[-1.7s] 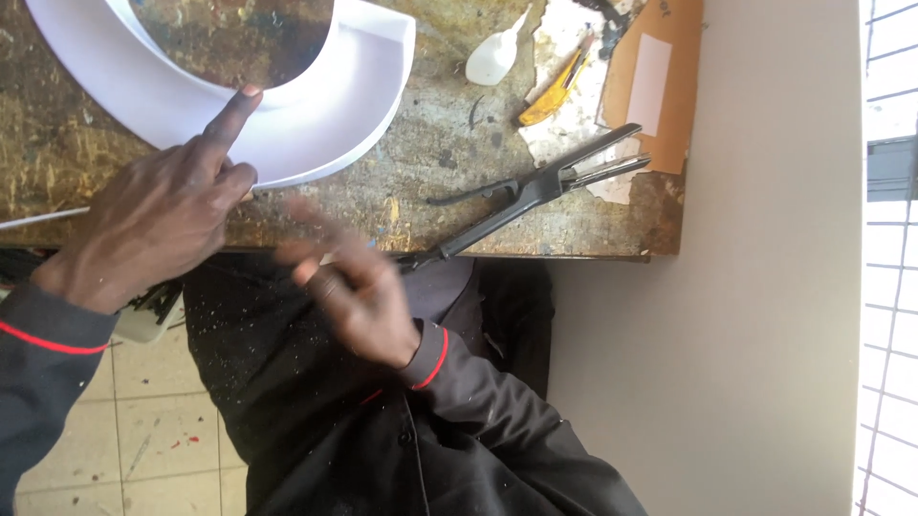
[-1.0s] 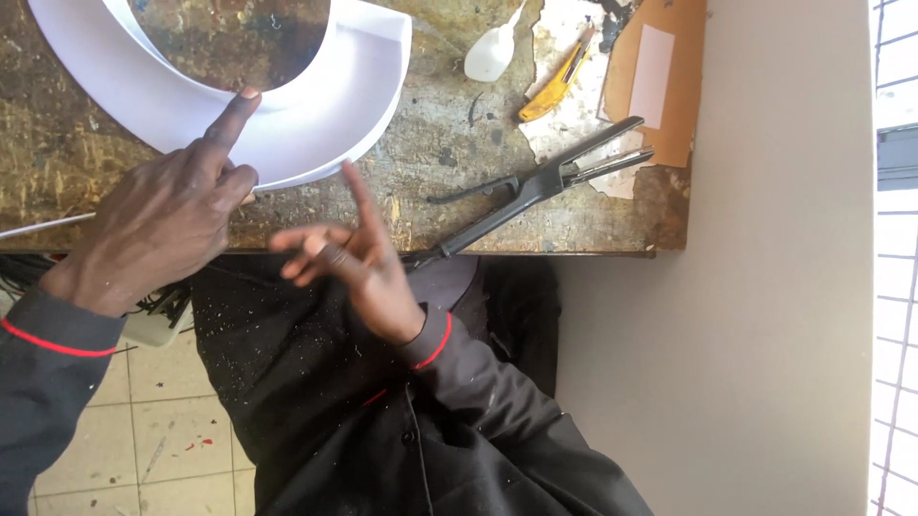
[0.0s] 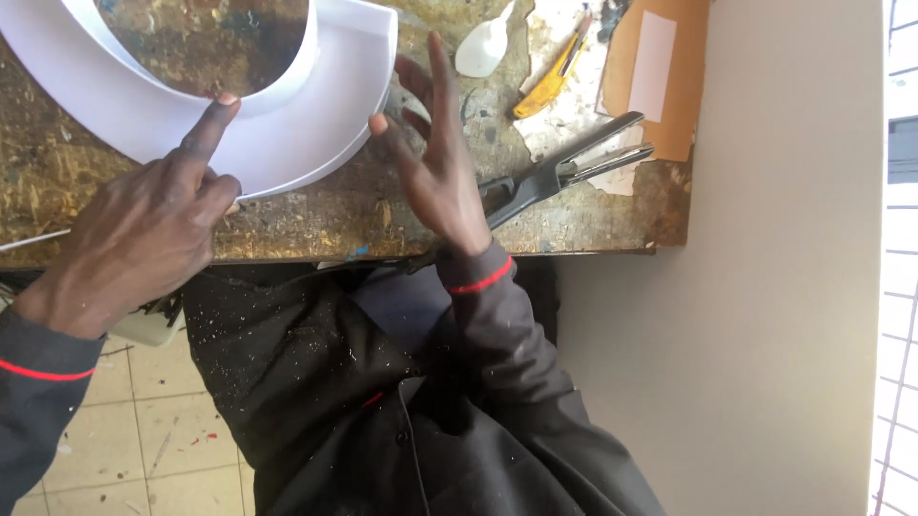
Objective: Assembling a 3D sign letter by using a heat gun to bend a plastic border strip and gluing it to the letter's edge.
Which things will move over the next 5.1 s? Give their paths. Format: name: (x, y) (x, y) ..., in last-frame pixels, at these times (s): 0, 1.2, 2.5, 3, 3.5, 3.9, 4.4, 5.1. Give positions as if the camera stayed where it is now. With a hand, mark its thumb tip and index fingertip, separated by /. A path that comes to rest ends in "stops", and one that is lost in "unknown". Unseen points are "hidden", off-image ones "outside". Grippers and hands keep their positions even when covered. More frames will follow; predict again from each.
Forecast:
white C-shaped sign letter: (229, 143) (254, 127) (241, 137) (229, 134) (207, 116) (213, 122) (222, 121) (222, 131)
long white plastic border strip: (244, 198) (272, 178) (240, 191) (228, 198) (236, 190) (238, 188) (238, 185) (241, 192)
black corded heating tongs: (538, 182) (538, 182) (538, 182) (538, 182) (538, 182) (528, 189) (514, 161) (312, 139)
left hand: (202, 191)/(201, 208) (220, 171)/(223, 193) (198, 177)/(227, 170) (191, 208)/(206, 182) (214, 197)/(208, 185) (209, 189)/(212, 179) (209, 193)/(212, 176) (207, 195)/(208, 190)
right hand: (377, 125)/(437, 40) (466, 251)/(449, 186) (288, 68)/(262, 40) (288, 58)/(239, 16) (268, 71)/(237, 8) (474, 234)/(441, 183) (395, 165)/(470, 35) (192, 106)/(239, 74)

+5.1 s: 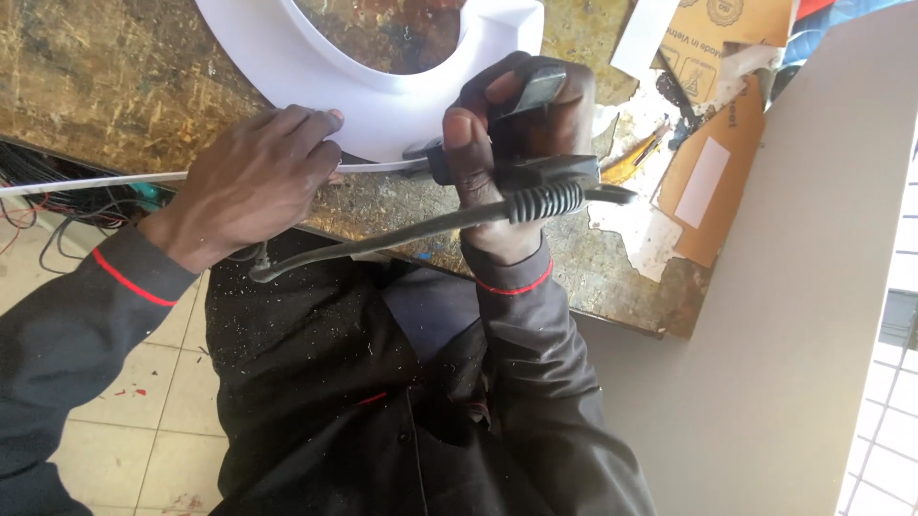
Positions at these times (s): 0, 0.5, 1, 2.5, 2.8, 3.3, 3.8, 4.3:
black corded heating tongs: (516, 161) (523, 152) (503, 135) (488, 112) (490, 112) (515, 113) (520, 109) (523, 92)
right hand: (456, 109)/(509, 100) (440, 107)/(494, 94) (431, 93)/(487, 46) (419, 53)/(469, 50) (418, 55)/(469, 42) (458, 57)/(497, 33) (454, 55)/(504, 39) (461, 50)/(498, 30)

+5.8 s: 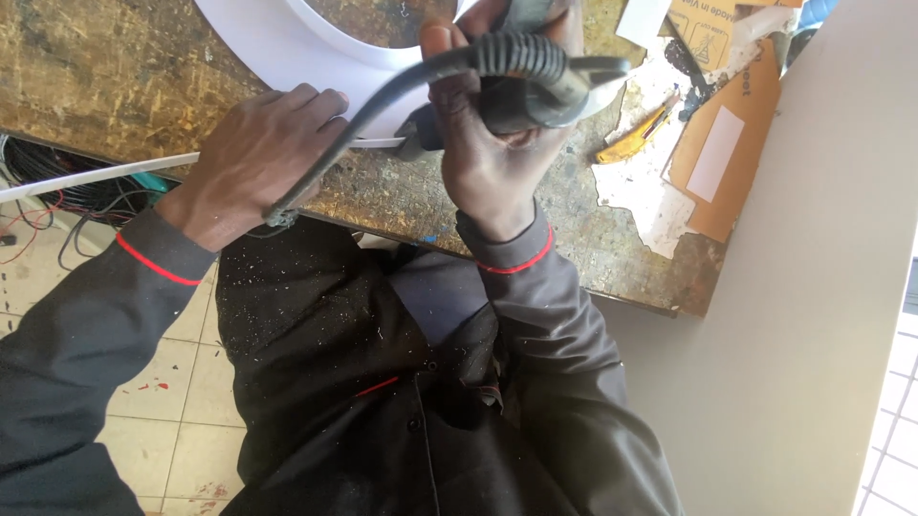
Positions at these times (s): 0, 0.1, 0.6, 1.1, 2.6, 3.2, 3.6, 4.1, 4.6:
white C-shaped sign letter: (344, 79) (341, 78) (345, 77) (349, 78) (377, 76) (375, 70) (375, 78) (378, 81) (385, 86)
long white plastic border strip: (359, 143) (356, 142) (353, 141) (347, 140) (318, 131) (306, 128) (313, 131) (317, 126) (323, 124)
black corded heating tongs: (495, 107) (492, 99) (490, 92) (548, 85) (514, 83) (520, 88) (520, 108) (527, 116) (611, 142)
left hand: (329, 141)/(332, 130) (329, 141)/(329, 134) (338, 131)/(321, 137) (333, 137)/(320, 134) (265, 155)/(303, 100) (287, 150)/(328, 96) (286, 148)/(322, 108) (285, 142)/(335, 106) (292, 137)/(351, 102)
right hand: (430, 39)/(480, 37) (429, 39)/(467, 35) (439, 20)/(452, 18) (417, 89)/(465, 42) (448, 36)/(455, 61) (458, 44)/(467, 61) (453, 72)/(476, 61) (451, 82)/(484, 48) (509, 132)/(578, 121)

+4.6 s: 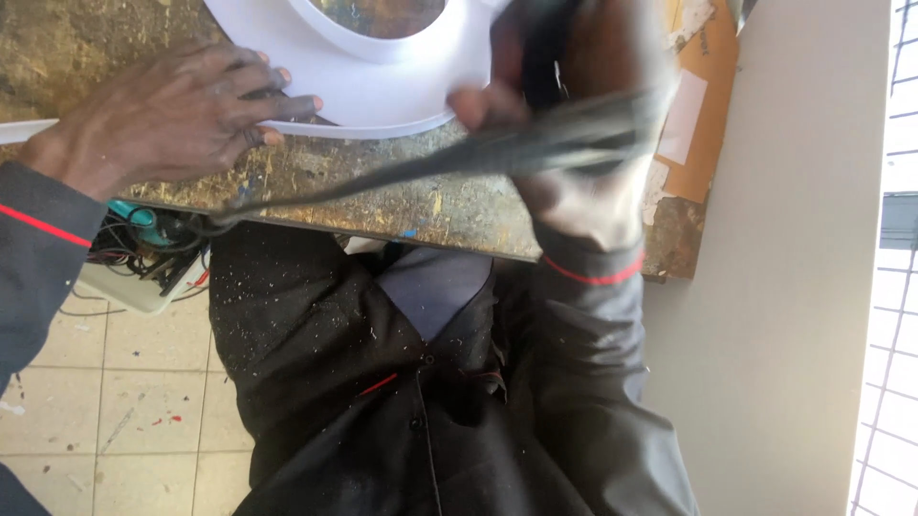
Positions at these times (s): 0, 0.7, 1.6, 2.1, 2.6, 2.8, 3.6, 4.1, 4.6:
white C-shaped sign letter: (344, 83) (334, 63) (342, 74) (361, 80) (367, 82) (368, 82) (370, 80) (354, 66) (360, 65)
long white plastic border strip: (287, 128) (307, 124) (310, 126) (310, 120) (310, 121) (309, 120) (310, 117) (313, 113) (126, 104)
black corded heating tongs: (559, 100) (579, 165) (574, 156) stops
left hand: (258, 144)/(313, 102) (272, 143)/(327, 97) (272, 126)/(319, 90) (283, 123)/(295, 108) (276, 124)/(296, 103) (281, 126)/(295, 100) (287, 118)/(294, 103) (282, 128)/(299, 109) (270, 113)/(284, 117)
right hand: (447, 95)/(511, 72) (508, 190)/(494, 116) (508, 118)/(478, 77) (504, 116)/(480, 76) (505, 120)/(480, 80) (503, 120)/(481, 78) (498, 121)/(479, 79) (392, 66)/(373, 23) unknown

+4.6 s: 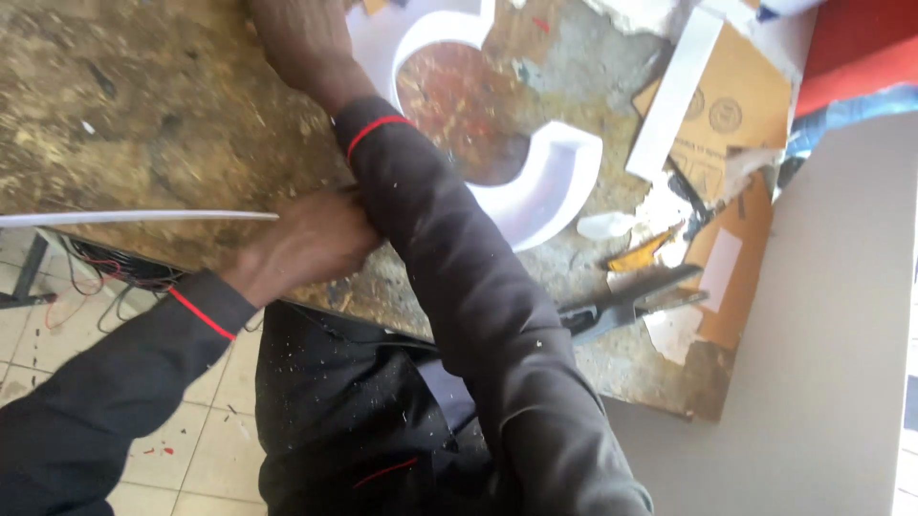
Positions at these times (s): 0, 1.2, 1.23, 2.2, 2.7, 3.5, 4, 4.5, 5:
white C-shaped sign letter: (445, 201) (423, 197) (423, 198) (423, 194) (426, 196) (424, 200) (432, 206) (428, 212) (424, 219)
long white plastic border strip: (251, 215) (397, 232) (397, 232) (398, 229) (397, 229) (396, 230) (397, 233) (398, 238) (398, 250)
small dark brown hand tool: hidden hidden hidden hidden (520, 223) (592, 250) (629, 263) stops
left hand: (362, 230)/(372, 233) (367, 230)/(385, 224) (366, 230)/(386, 223) (367, 230)/(387, 221) (365, 230)/(392, 219) (363, 236)/(384, 222) (364, 228)/(385, 226) (368, 232)/(388, 225) (362, 248)/(390, 239)

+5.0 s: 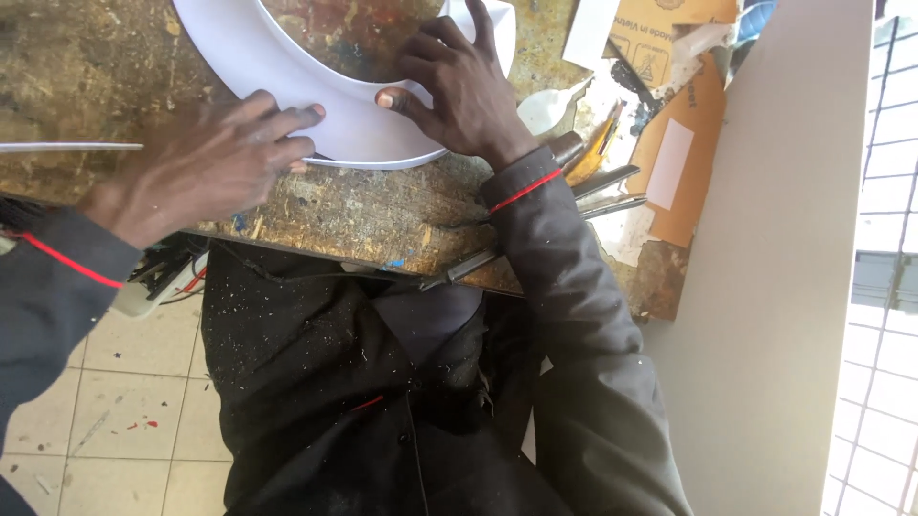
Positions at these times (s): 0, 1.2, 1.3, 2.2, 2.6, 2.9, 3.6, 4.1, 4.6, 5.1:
white C-shaped sign letter: (327, 118) (317, 120) (318, 122) (319, 120) (318, 118) (313, 113) (297, 106) (294, 110) (290, 103) (309, 109)
left hand: (265, 160)/(299, 150) (274, 180)/(298, 158) (273, 181)/(300, 159) (277, 170)/(303, 142) (275, 165)/(302, 140) (266, 167)/(300, 147) (267, 170)/(299, 148) (276, 167)/(301, 153) (278, 160)/(329, 142) (270, 161)/(327, 143)
right hand: (378, 92)/(399, 83) (376, 105)/(378, 61) (376, 106)/(378, 60) (386, 84)/(390, 47) (391, 72)/(394, 44) (401, 64)/(405, 50) (349, 66)/(358, 9) (334, 103)/(341, 63) (331, 108)/(334, 14) (537, 75)/(517, 23)

